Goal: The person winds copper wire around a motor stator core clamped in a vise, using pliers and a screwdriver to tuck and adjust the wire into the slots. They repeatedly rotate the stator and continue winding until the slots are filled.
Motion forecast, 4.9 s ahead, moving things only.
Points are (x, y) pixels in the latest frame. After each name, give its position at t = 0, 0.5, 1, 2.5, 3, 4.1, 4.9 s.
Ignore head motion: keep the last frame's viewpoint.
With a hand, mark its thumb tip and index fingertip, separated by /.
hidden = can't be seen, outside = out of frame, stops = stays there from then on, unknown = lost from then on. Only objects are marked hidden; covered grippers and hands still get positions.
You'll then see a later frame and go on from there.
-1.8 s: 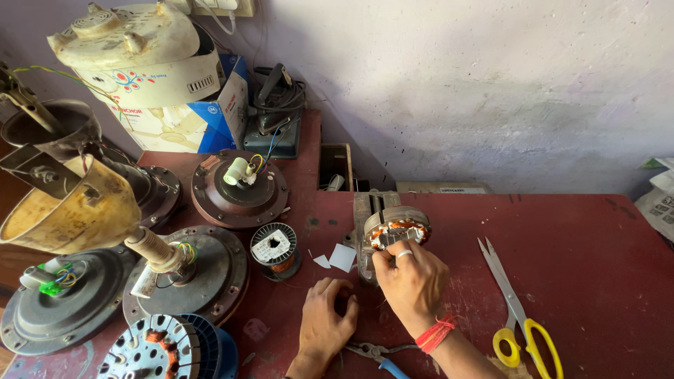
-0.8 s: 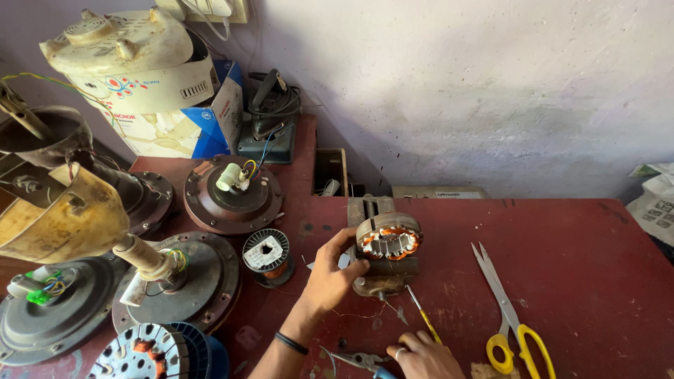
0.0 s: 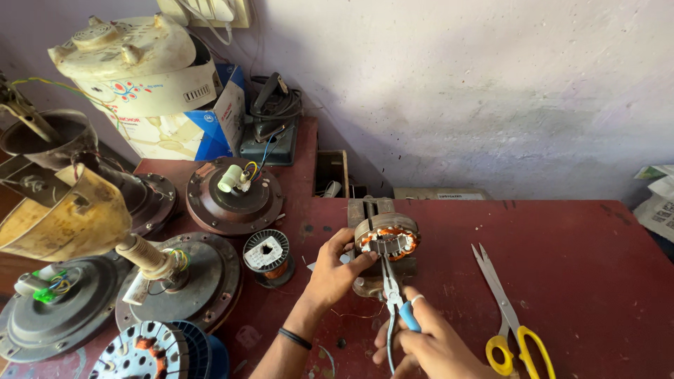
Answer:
blue-handled needle-nose pliers: (396, 303) (397, 301) (397, 301) (372, 360) stops
left hand: (374, 255)/(372, 240) (376, 255)/(374, 241) (375, 261)/(375, 244) (372, 260)/(377, 241) (370, 260)/(372, 230) (367, 260)/(368, 243) (352, 271)/(363, 232)
right hand: (401, 334)/(388, 291) (403, 328)/(403, 288) (396, 324)/(398, 300) (488, 346)/(501, 334) (396, 285)/(398, 266) (371, 265)/(382, 252) (368, 254)/(376, 259)

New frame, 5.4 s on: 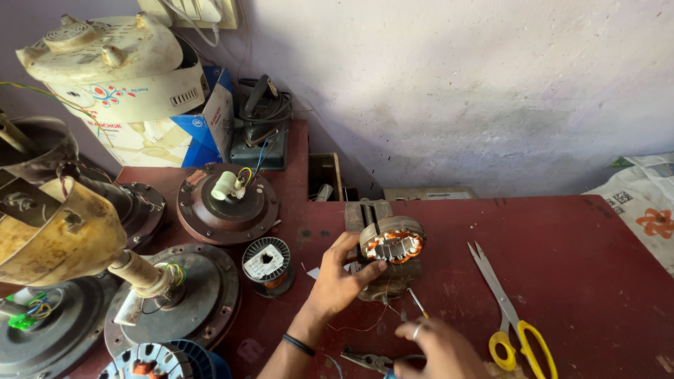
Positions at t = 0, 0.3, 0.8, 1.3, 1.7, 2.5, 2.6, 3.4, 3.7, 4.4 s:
blue-handled needle-nose pliers: (379, 364) (385, 371) (411, 313) (407, 309) (408, 308) (409, 302) (409, 302) (393, 371) stops
yellow-handled screwdriver: (423, 313) (423, 313) (423, 313) (423, 313) (423, 313) (423, 313) (423, 313) (423, 313) (438, 322) (533, 191)
right hand: (395, 366)/(399, 334) (396, 375)/(402, 357) (419, 346)/(397, 314) (416, 335)/(393, 303) (416, 335)/(392, 303) (401, 300)/(393, 303) (393, 281)/(394, 307) outside/(403, 362) (447, 366)/(431, 352) (527, 190)/(514, 186)

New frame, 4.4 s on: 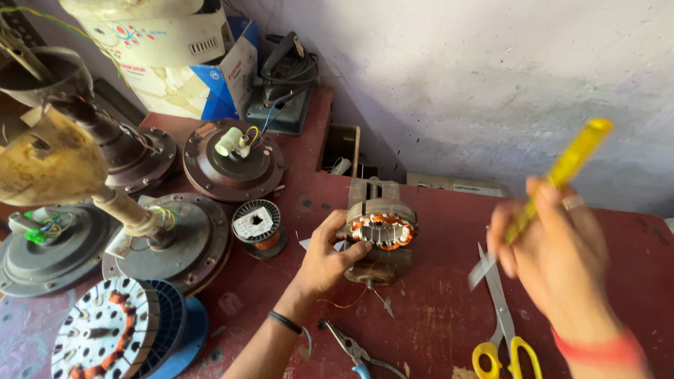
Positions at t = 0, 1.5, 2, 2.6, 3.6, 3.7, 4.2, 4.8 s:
yellow-handled screwdriver: (541, 200) (404, 169) (399, 170) (410, 161) (396, 297) stops
strand of thin copper wire: (342, 305) (342, 305) (342, 305) (342, 305) (342, 305) (342, 305) (376, 280) (294, 300)
left hand: (369, 246)/(368, 223) (377, 249)/(372, 224) (376, 251)/(373, 223) (379, 262)/(364, 215) (372, 268)/(378, 251) (375, 274)/(381, 259) (355, 302)/(347, 264) (357, 348)/(352, 350)
right hand: (541, 199)/(527, 192) (385, 185)/(393, 172) (382, 185)/(392, 174) (392, 178)/(402, 167) (398, 318)/(412, 310) (392, 316)/(406, 303) (392, 288)/(395, 268) (383, 276)/(385, 269)

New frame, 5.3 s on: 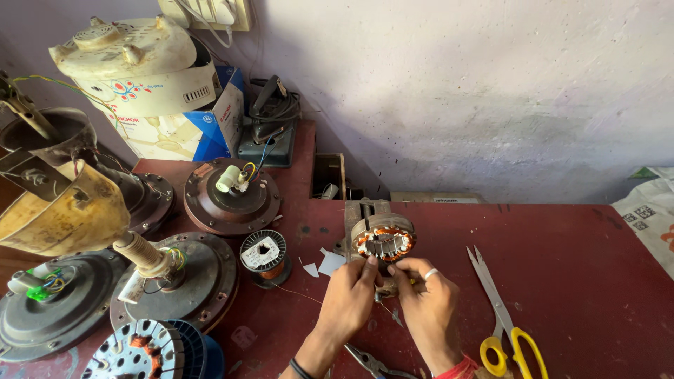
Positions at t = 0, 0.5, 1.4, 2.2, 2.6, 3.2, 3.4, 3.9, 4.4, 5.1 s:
strand of thin copper wire: (314, 300) (312, 294) (321, 291) (321, 291) (319, 297) (317, 303) (318, 304) (303, 288) (349, 304) (354, 309)
left hand: (373, 254)/(377, 284) (372, 257)/(376, 283) (371, 253)/(379, 281) (372, 263)/(378, 284) (377, 278)/(375, 286) (372, 289)/(371, 288) (374, 291)/(371, 300) (366, 278)/(355, 261) (381, 267)/(379, 234) (380, 264)/(381, 238)
right hand: (393, 270)/(396, 263) (390, 270)/(398, 258) (399, 267)/(390, 246) (392, 264)/(385, 247) (388, 265)/(375, 244) (389, 265)/(379, 240) (387, 264)/(379, 245) (394, 268)/(389, 223) (359, 302)/(363, 298) (370, 291)/(372, 295)

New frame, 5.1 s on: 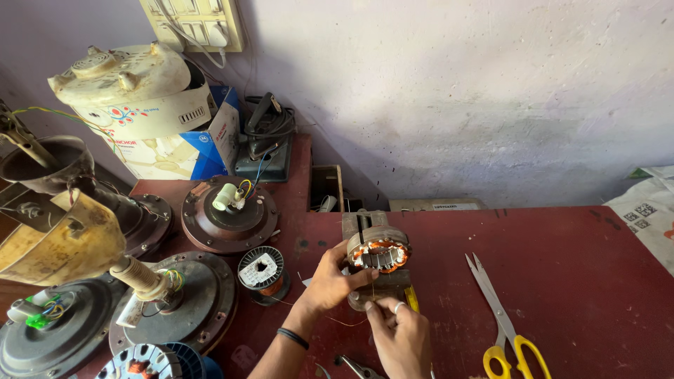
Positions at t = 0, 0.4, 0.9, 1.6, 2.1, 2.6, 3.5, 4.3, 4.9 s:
small black spool of copper wire: (263, 274) (263, 274) (263, 267) (272, 291) (245, 289) (218, 254) outside (229, 334) (270, 321)
strand of thin copper wire: (353, 323) (368, 315) (351, 316) (391, 305) (420, 297) (447, 305) outside (459, 324) (310, 345)
left hand: (377, 276)/(377, 249) (375, 274)/(375, 244) (275, 284)/(282, 248) (268, 285)/(245, 266) (219, 280)/(256, 269) (170, 263)/(200, 235) outside/(327, 323) (186, 321)/(242, 261) (294, 342)/(264, 287)
right hand: (369, 304)/(372, 307) (376, 341)/(376, 345) (332, 362)/(331, 314) (323, 335)/(327, 337) (414, 341)/(415, 349) (450, 328)/(450, 336) outside (477, 327)/(479, 317) outside/(446, 359)

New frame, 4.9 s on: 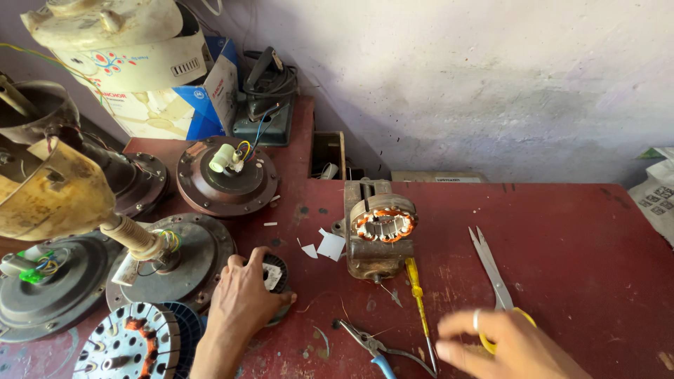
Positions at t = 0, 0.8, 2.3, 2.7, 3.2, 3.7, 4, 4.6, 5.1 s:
strand of thin copper wire: (307, 306) (392, 255) (379, 252) (381, 261) (370, 252) (375, 229) (374, 227) hidden hidden
left hand: (292, 302)/(262, 249) (370, 238)/(344, 204) (386, 281)/(382, 292) (387, 308)/(393, 304) (354, 253)/(372, 264) (372, 229)/(388, 256) (372, 227)/(390, 252) (373, 233)/(390, 249) (377, 232)/(389, 253)
right hand: (441, 343)/(442, 324) (399, 263)/(403, 257) (408, 340)/(405, 326) (396, 274)/(391, 247) (384, 246)/(384, 241) (411, 238)/(425, 216) (414, 233)/(398, 195) (404, 239)/(392, 223) (390, 233)/(385, 219)

